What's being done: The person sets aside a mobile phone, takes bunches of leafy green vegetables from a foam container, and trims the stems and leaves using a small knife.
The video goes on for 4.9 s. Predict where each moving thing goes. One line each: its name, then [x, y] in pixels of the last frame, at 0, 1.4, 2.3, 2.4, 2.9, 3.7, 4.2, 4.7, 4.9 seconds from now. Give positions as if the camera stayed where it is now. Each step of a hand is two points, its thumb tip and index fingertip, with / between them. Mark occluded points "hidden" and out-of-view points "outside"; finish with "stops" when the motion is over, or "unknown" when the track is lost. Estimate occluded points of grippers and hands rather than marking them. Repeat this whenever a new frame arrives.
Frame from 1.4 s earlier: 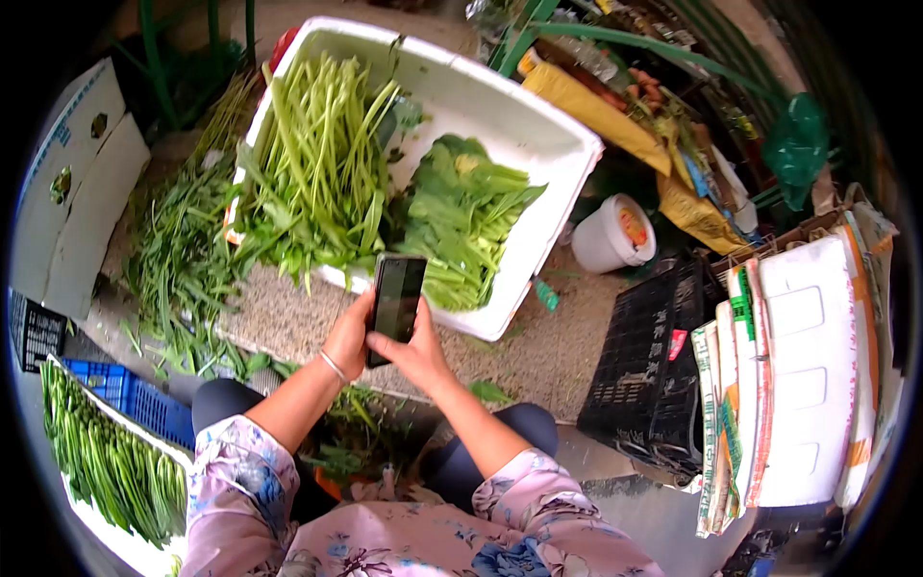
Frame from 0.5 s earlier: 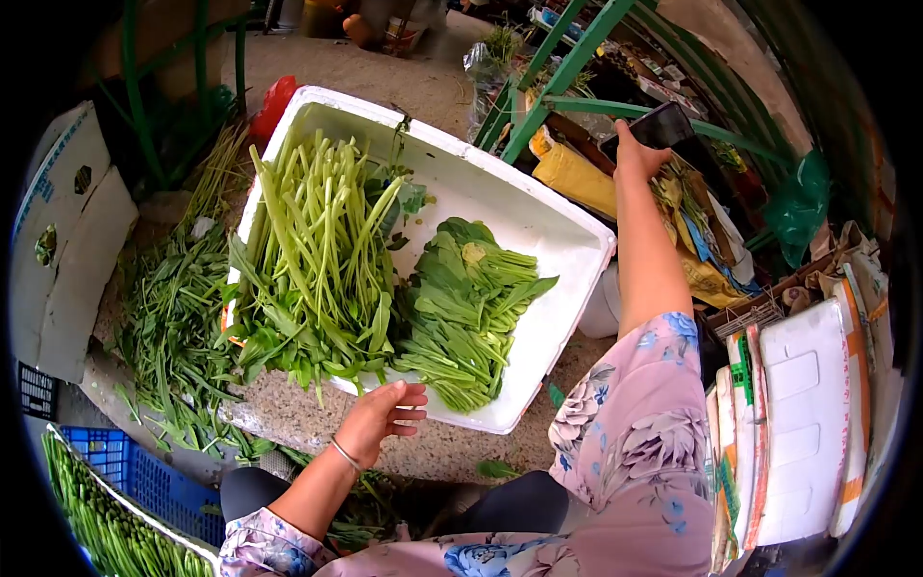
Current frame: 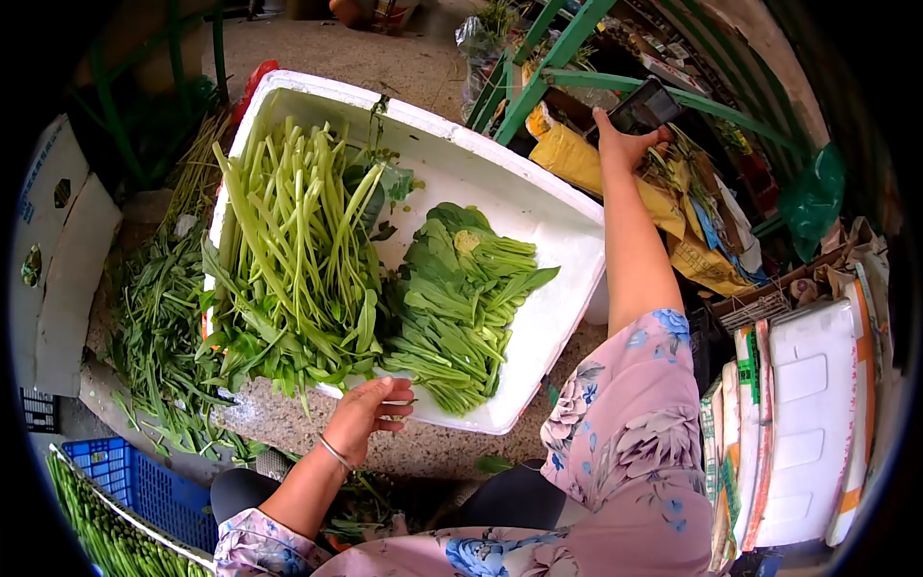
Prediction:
small knife with green handle: [551, 391] [551, 391] [554, 390] [565, 389] [507, 244] [498, 250] [497, 233] [488, 249] [485, 255]
left hand: [388, 379]/[407, 388] [391, 390]/[408, 398] [400, 416]/[394, 404] [399, 414]/[396, 403] [437, 392]/[440, 392] [459, 344]/[464, 350] [443, 335]/[465, 341] [430, 328]/[462, 336] unknown
right hand: [597, 112]/[656, 129] [640, 164]/[677, 174] [564, 387]/[564, 397] [577, 394]/[578, 406] [510, 257]/[513, 248] [500, 266]/[505, 269] [500, 248]/[501, 244] [482, 258]/[498, 259] [477, 263]/[492, 263]

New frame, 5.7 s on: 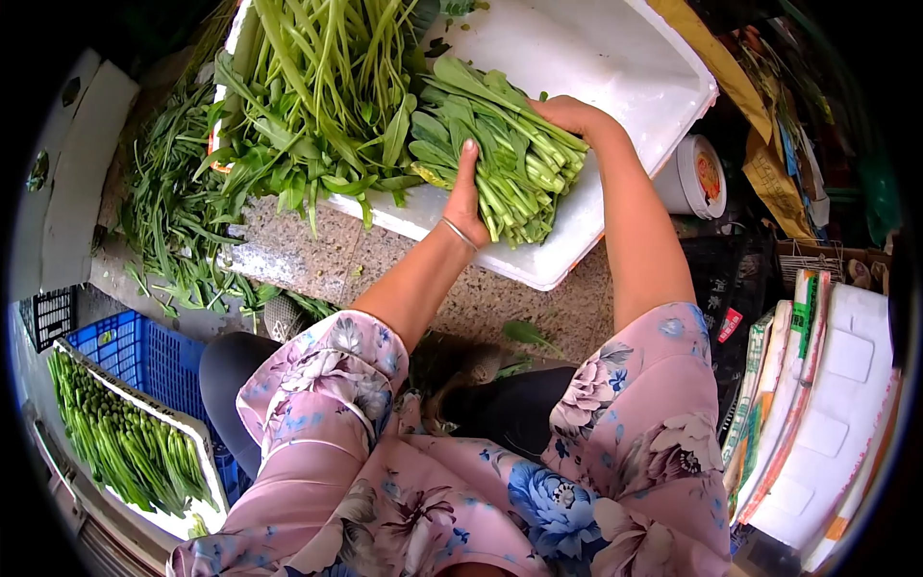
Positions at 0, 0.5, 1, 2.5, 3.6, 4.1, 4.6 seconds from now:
small knife with green handle: [542, 100] [513, 148] [435, 288] [497, 273] [387, 245] [357, 240] [398, 343]
large bunch of broad-leaf greens: [499, 151] [520, 131] [363, 269] [389, 198] [498, 149] stops
small bunch of thick leafy stalks: hidden hidden hidden hidden [322, 309] [324, 270] [334, 382]
left hand: [470, 138]/[513, 155] [493, 134]/[549, 144] [330, 379]/[395, 290] [389, 317]/[456, 245] [181, 243]/[198, 225] [178, 248]/[196, 233] [350, 319]/[349, 292]
right hand: [513, 102]/[530, 130] [577, 92]/[587, 124] [393, 320]/[479, 292] [445, 318]/[543, 266] [365, 244]/[372, 249] [343, 249]/[363, 256] [358, 354]/[365, 349]

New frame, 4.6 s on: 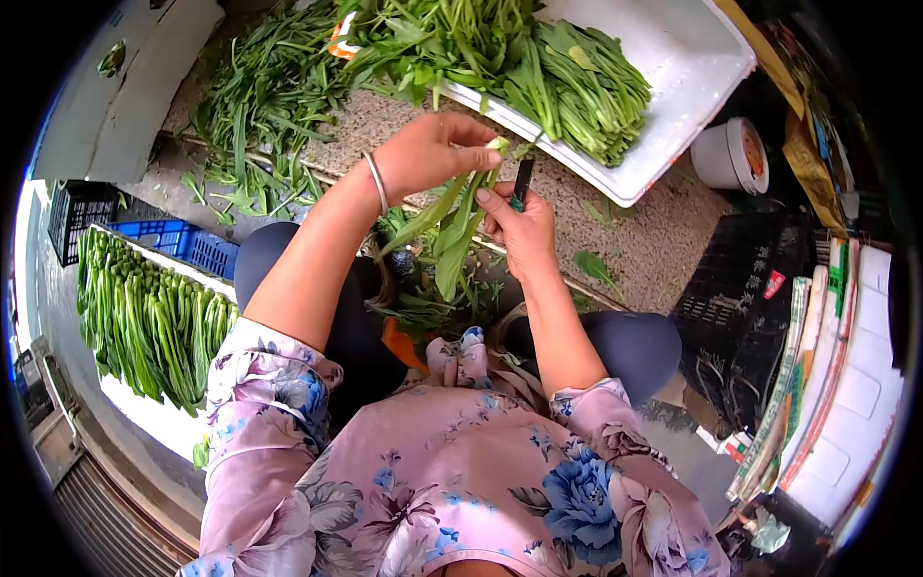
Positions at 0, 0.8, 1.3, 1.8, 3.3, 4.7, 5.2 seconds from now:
small knife with green handle: [521, 188] [556, 249] [542, 226] [544, 198] [549, 237] [540, 137] [606, 173]
small bunch of thick leafy stalks: [456, 209] [483, 236] [479, 237] [496, 248] [477, 220] [436, 162] [476, 159]
left hand: [491, 144]/[485, 134] [530, 212]/[522, 194] [534, 219]/[520, 209] [532, 203]/[518, 212] [522, 217]/[518, 185] [478, 87]/[473, 93] [521, 156]/[543, 131]
right hand: [481, 193]/[484, 196] [566, 216]/[550, 194] [549, 228]/[536, 238] [533, 197]/[520, 200] [560, 203]/[536, 196] [555, 124]/[562, 130] [582, 164]/[581, 163]

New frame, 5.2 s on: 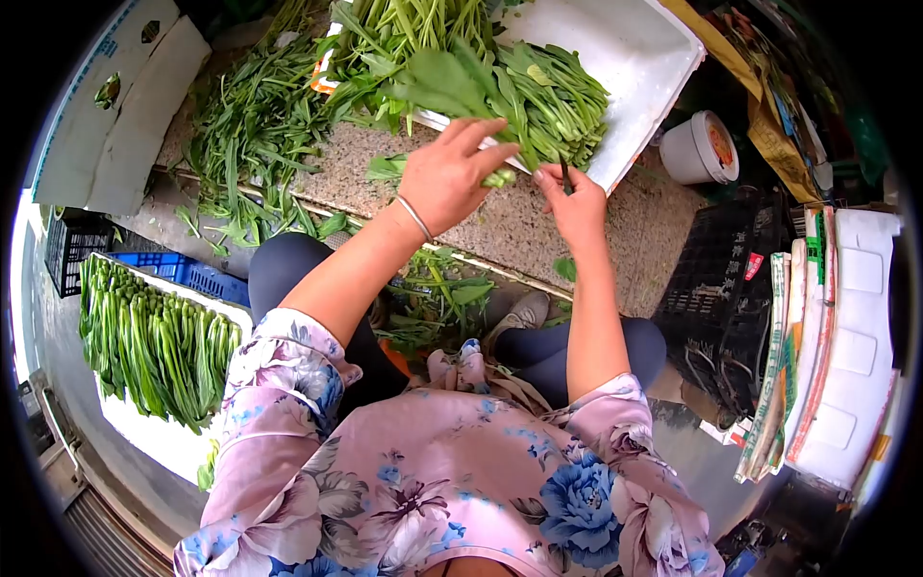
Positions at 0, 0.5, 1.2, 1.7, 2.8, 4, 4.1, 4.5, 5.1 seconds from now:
small knife with green handle: [565, 176] [542, 228] [536, 136] [541, 181] [565, 153] [537, 220] [538, 212] [542, 170] [542, 168]
small bunch of thick leafy stalks: [444, 173] [465, 231] [435, 205] [450, 172] [470, 164] [460, 214] [462, 219] [459, 232] [450, 234]
left hand: [485, 168]/[502, 144] [520, 208]/[506, 202] [492, 179]/[482, 172] [490, 181]/[499, 160] [494, 184]/[477, 170] [501, 189]/[488, 175] [510, 183]/[504, 180] [509, 205]/[505, 187] [504, 194]/[501, 189]
right hand: [542, 170]/[542, 170] [558, 199]/[527, 190] [522, 138]/[536, 139] [518, 175]/[512, 184] [551, 149]/[561, 150] [535, 215]/[523, 215] [540, 208]/[536, 218] [508, 174]/[512, 170] [509, 181]/[511, 167]

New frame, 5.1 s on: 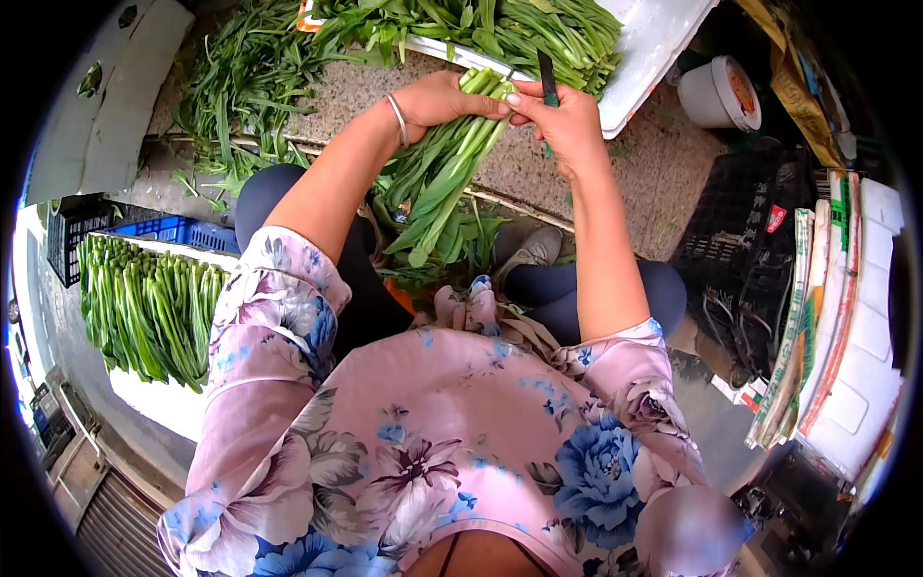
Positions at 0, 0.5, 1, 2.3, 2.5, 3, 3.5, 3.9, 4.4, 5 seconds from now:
small knife with green handle: [548, 87] [594, 75] [635, 88] [580, 87] [574, 68] [570, 122] [547, 140] [544, 127] [601, 78] [627, 86]
small bunch of thick leafy stalks: [447, 159] [447, 136] [466, 75] [459, 134] [469, 105] [478, 140] [470, 146] [464, 154] [461, 146] [464, 98]
left hand: [506, 113]/[503, 110] [503, 100]/[496, 99] [487, 86]/[470, 68] [498, 131]/[486, 112] [499, 121]/[483, 92] [521, 132]/[512, 115] [514, 131]/[504, 114] [510, 147]/[497, 129] [505, 131]/[498, 102] [503, 113]/[500, 87]
right hand: [511, 99]/[513, 86] [582, 72]/[595, 62] [622, 63]/[612, 64] [562, 82]/[579, 79] [567, 73]/[579, 73] [564, 103]/[544, 102] [550, 121]/[537, 121] [524, 115]/[521, 112] [585, 78]/[602, 71] [607, 67]/[601, 72]

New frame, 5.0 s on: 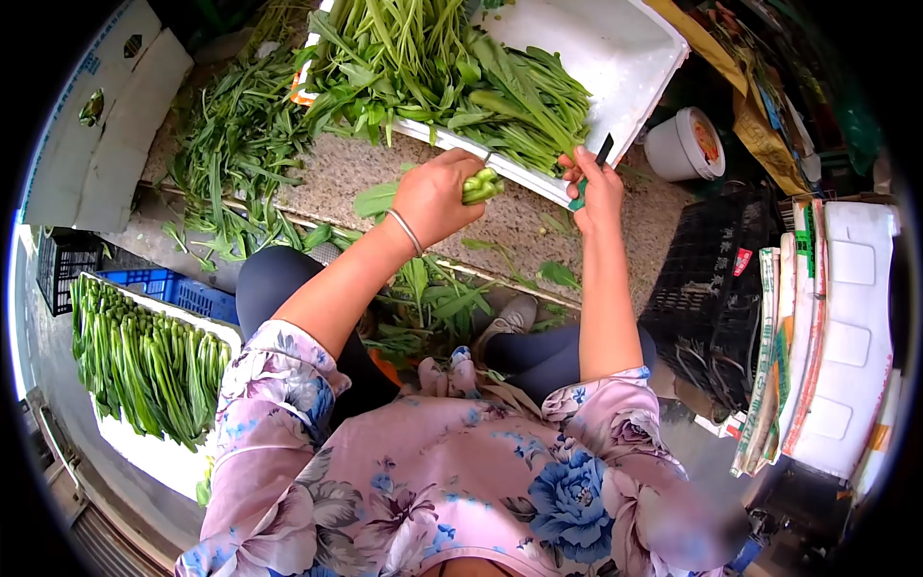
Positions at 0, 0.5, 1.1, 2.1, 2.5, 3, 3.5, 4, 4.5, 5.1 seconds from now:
small knife with green handle: [594, 166] [535, 233] [529, 236] [549, 173] [556, 195] [524, 236] [522, 219] [531, 199] [539, 196] [573, 155]
small bunch of thick leafy stalks: [447, 190] [464, 235] [456, 235] [439, 196] [453, 209] [455, 238] [454, 247] [452, 251] [449, 248] [444, 241]
left hand: [481, 205]/[479, 179] [497, 227]/[492, 206] [491, 220]/[488, 196] [480, 220]/[496, 189] [482, 238]/[496, 207] [483, 233]/[477, 194] [484, 239]/[476, 206] [490, 240]/[488, 216] [484, 210]/[486, 199] [482, 211]/[472, 196]
right hand: [576, 150]/[571, 153] [543, 209]/[525, 189] [526, 218]/[525, 212] [528, 173]/[527, 170] [524, 198]/[524, 193] [537, 206]/[516, 195] [517, 204]/[503, 211] [522, 188]/[507, 193] [518, 187]/[514, 198] [554, 152]/[559, 152]

